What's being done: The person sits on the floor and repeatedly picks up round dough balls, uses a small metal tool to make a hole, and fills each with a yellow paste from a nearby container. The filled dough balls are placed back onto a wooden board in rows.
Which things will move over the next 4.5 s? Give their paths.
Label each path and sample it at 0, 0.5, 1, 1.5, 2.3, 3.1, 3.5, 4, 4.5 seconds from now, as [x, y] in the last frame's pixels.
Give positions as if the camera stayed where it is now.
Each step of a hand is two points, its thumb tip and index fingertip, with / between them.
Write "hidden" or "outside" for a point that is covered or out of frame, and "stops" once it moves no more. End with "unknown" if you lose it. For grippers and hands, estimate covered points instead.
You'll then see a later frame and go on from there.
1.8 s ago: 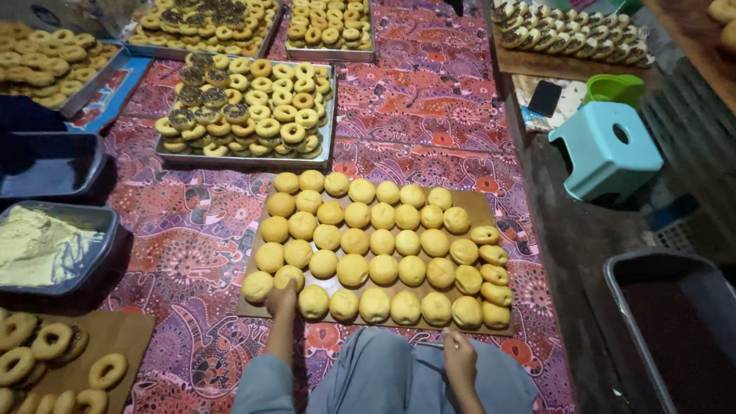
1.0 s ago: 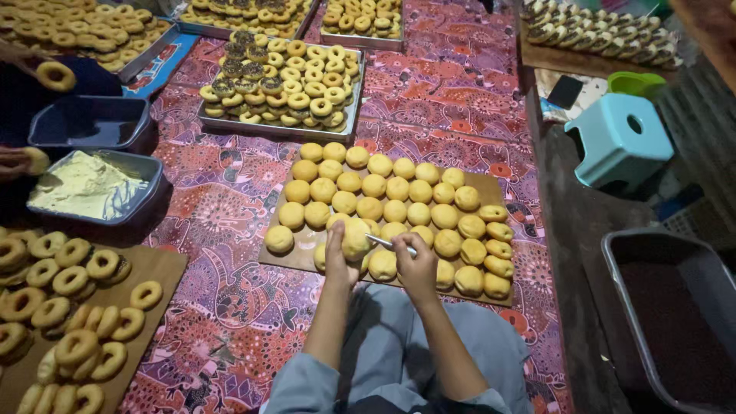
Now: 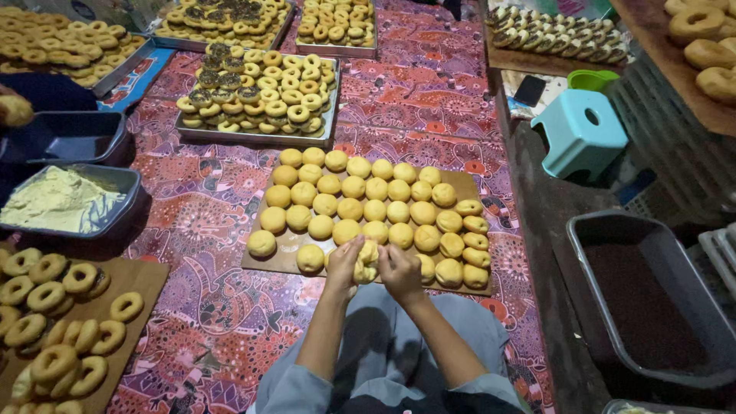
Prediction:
small metal tool: [391, 257] [396, 267] [401, 276] [385, 284] [438, 280] [418, 304] [420, 305] [409, 307] [385, 285]
round yellow dough ball: [366, 260] [373, 268] [377, 283] [366, 294] [294, 258] [286, 261] stops
round yellow dough ball: [261, 244] [261, 244] [261, 244] [261, 244] [261, 244] [261, 244] [261, 244] [264, 236] [348, 279]
left hand: [359, 239]/[368, 239] [362, 249]/[369, 245] [375, 261]/[382, 259] [354, 275]/[361, 274] [299, 270]/[292, 243] [292, 282]/[278, 256] [295, 276]/[278, 260] [274, 247]/[250, 244] [332, 270]/[345, 265]
right hand: [380, 249]/[384, 255] [391, 260]/[392, 266] [388, 267]/[388, 276] [374, 276]/[376, 285] [430, 272]/[432, 277] [423, 292]/[426, 296] [425, 292]/[428, 298] [417, 295]/[420, 298] [392, 282]/[395, 284]

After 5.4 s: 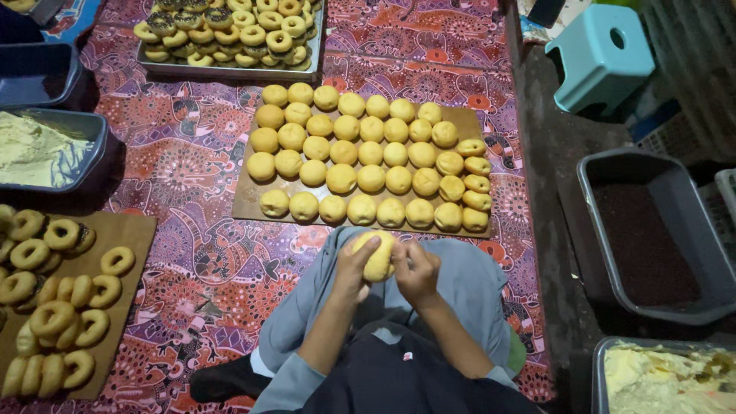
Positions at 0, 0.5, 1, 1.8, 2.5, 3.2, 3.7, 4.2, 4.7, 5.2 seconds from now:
small metal tool: [405, 261] hidden hidden [430, 248] [411, 246] [431, 265] [433, 272] [437, 274] [446, 278] [464, 289]
round yellow dough ball: [375, 255] [376, 259] [365, 259] [254, 203] stops
left hand: [375, 240]/[377, 233] [371, 242]/[376, 235] [381, 282]/[355, 238] [249, 209]/[255, 191] [233, 196]/[240, 190] [279, 224]/[275, 204] [277, 215]/[275, 217] [273, 202]/[276, 209] [268, 208]/[275, 211] [450, 194]/[435, 184]
right hand: [398, 244]/[400, 253] [399, 239]/[399, 246] [376, 238]/[382, 246] [440, 233]/[440, 239] [419, 232]/[420, 237] [443, 250]/[444, 259] [444, 257]/[445, 267] [448, 258]/[449, 269] [459, 266]/[459, 275] [481, 282]/[474, 290]

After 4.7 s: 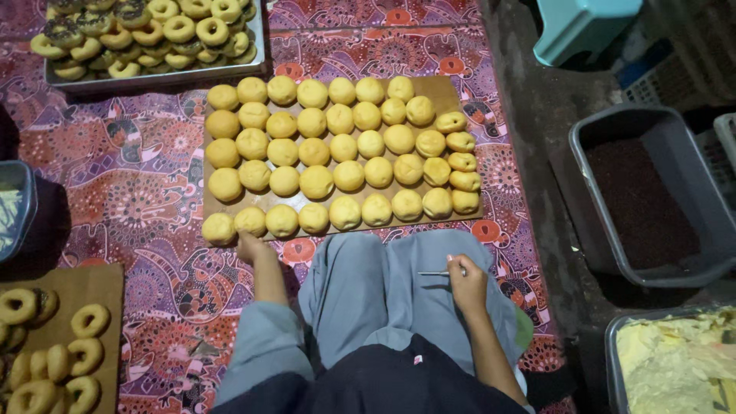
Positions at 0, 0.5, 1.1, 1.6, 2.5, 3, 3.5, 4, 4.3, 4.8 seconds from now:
small metal tool: [438, 273] [458, 275] [470, 244] [424, 260] [436, 282] [438, 273] [439, 267] [440, 261] [439, 252] [440, 252]
round yellow dough ball: [436, 171] [432, 175] [423, 193] [376, 252] [404, 282] [407, 278] [412, 262] [441, 181] [438, 183] [433, 179]
left hand: [238, 225]/[246, 225] [430, 175]/[413, 166] [427, 196]/[413, 181] [373, 248]/[370, 229] [406, 271]/[406, 257] [410, 269]/[407, 260] [427, 269]/[412, 247] [438, 199]/[441, 168] [426, 196]/[445, 174] [421, 176]/[413, 150]
right hand: [450, 259]/[452, 267] [475, 266]/[468, 275] [474, 237]/[472, 243] [434, 253]/[434, 254] [448, 268]/[447, 275] [431, 257]/[431, 269] [430, 249]/[434, 257] [452, 252]/[454, 259] [454, 245]/[456, 250] [454, 245]/[456, 253]

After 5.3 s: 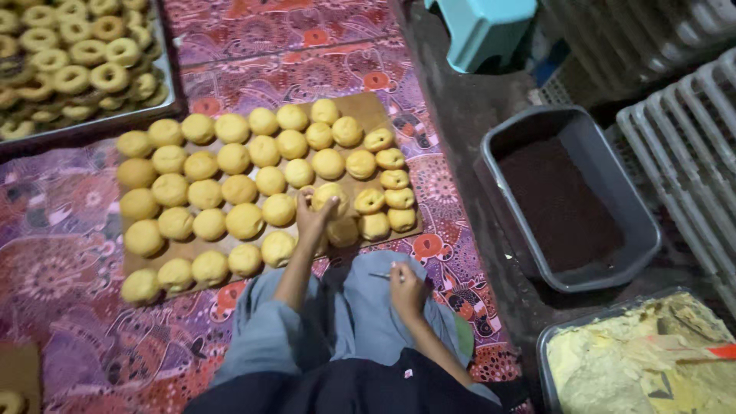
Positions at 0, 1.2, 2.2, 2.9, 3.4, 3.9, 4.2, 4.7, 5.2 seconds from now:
small metal tool: [384, 276] [354, 307] hidden hidden [424, 263] [418, 270] [389, 274] [333, 288] [340, 308]
round yellow dough ball: [329, 200] [314, 316] [323, 320] [338, 251] [345, 208] [336, 207] stops
round yellow dough ball: [311, 202] [311, 202] [311, 202] [311, 202] [311, 202] [312, 204] [308, 216] [296, 298] [311, 320]
left hand: [335, 199]/[317, 191] [319, 295]/[317, 276] [314, 292]/[321, 282] [349, 269]/[342, 230] [350, 217]/[353, 199] [319, 211]/[297, 198] [304, 220]/[292, 210] [284, 285]/[292, 268] [317, 301]/[318, 286]
right hand: [394, 264]/[397, 269] [359, 286]/[360, 296] [343, 288]/[346, 299] [398, 250]/[397, 246] [439, 248]/[437, 257] [433, 257]/[430, 262] [401, 260]/[401, 266] [340, 278]/[343, 278] [336, 292]/[340, 300]

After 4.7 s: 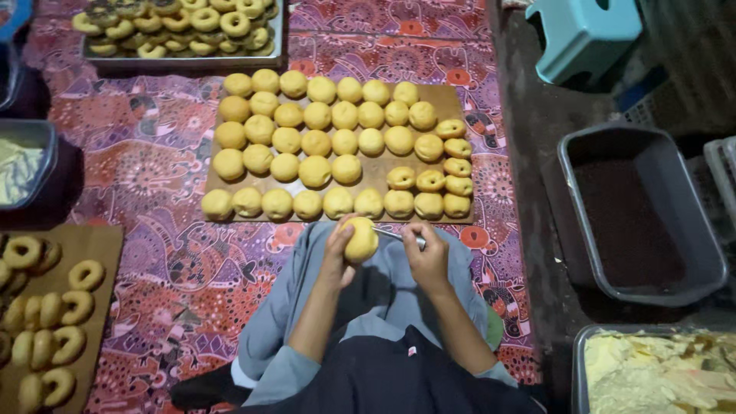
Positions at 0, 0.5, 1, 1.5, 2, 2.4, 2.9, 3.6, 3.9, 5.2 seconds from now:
small metal tool: [397, 236] [396, 258] [400, 251] [404, 246] [407, 240] [460, 222] [483, 241] [387, 218] [379, 239] hidden
round yellow dough ball: [359, 239] [370, 260] [382, 261] [381, 263] [386, 245] [378, 190] [373, 179] stops
round yellow dough ball: [346, 169] [346, 169] [346, 169] [346, 169] [346, 169] [346, 169] [350, 165] [346, 214] [356, 243] [370, 258]
left hand: [350, 226]/[357, 215] [377, 246]/[378, 235] [386, 247]/[387, 241] [380, 243]/[385, 242] [400, 262]/[386, 227] [374, 209]/[385, 181] [357, 169]/[344, 160] [328, 201]/[340, 192] [356, 222]/[364, 212] [362, 237]/[369, 232]
right hand: [405, 228]/[407, 230] [396, 242]/[398, 251] [411, 250]/[410, 256] [400, 243]/[400, 251] [397, 227]/[400, 233] [475, 209]/[473, 214] [494, 230]/[491, 236] [397, 215]/[399, 215] [382, 226]/[384, 231] [381, 234]/[382, 236]

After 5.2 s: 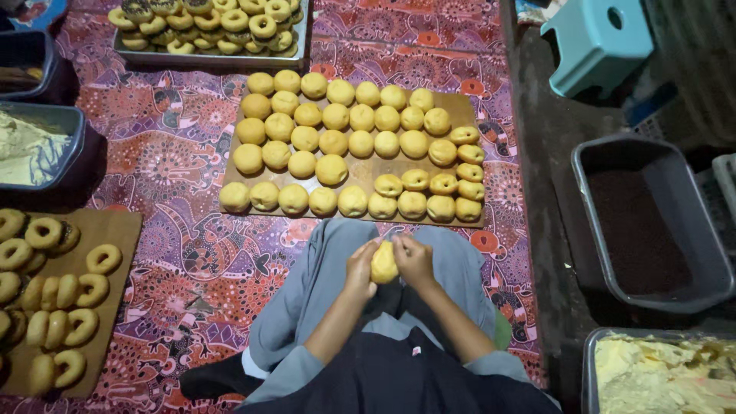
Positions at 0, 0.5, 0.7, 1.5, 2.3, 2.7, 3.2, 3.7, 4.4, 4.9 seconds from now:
small metal tool: hidden hidden [464, 220] [460, 238] [403, 229] [407, 260] [416, 264] [424, 266] hidden hidden
round yellow dough ball: [384, 262] [369, 215] [364, 184] stops
round yellow dough ball: [331, 170] [331, 170] [331, 170] [334, 169] [361, 227] [380, 262] [389, 267] [391, 279] [384, 267] [376, 263]
left hand: [376, 242]/[382, 238] [370, 235]/[368, 204] [359, 199]/[368, 179] [335, 183]/[319, 163] [346, 216]/[358, 203] [388, 250]/[391, 232] [394, 253]/[396, 240] [399, 261]/[400, 249] [383, 249]/[388, 244] [381, 252]/[375, 239]
right hand: [396, 240]/[396, 242] [423, 212]/[421, 217] [466, 213]/[464, 219] [475, 227]/[471, 236] [413, 225]/[412, 227] [406, 244]/[408, 252] [420, 251]/[421, 256] [408, 254]/[409, 267] [404, 246]/[404, 254] [391, 238]/[396, 246]

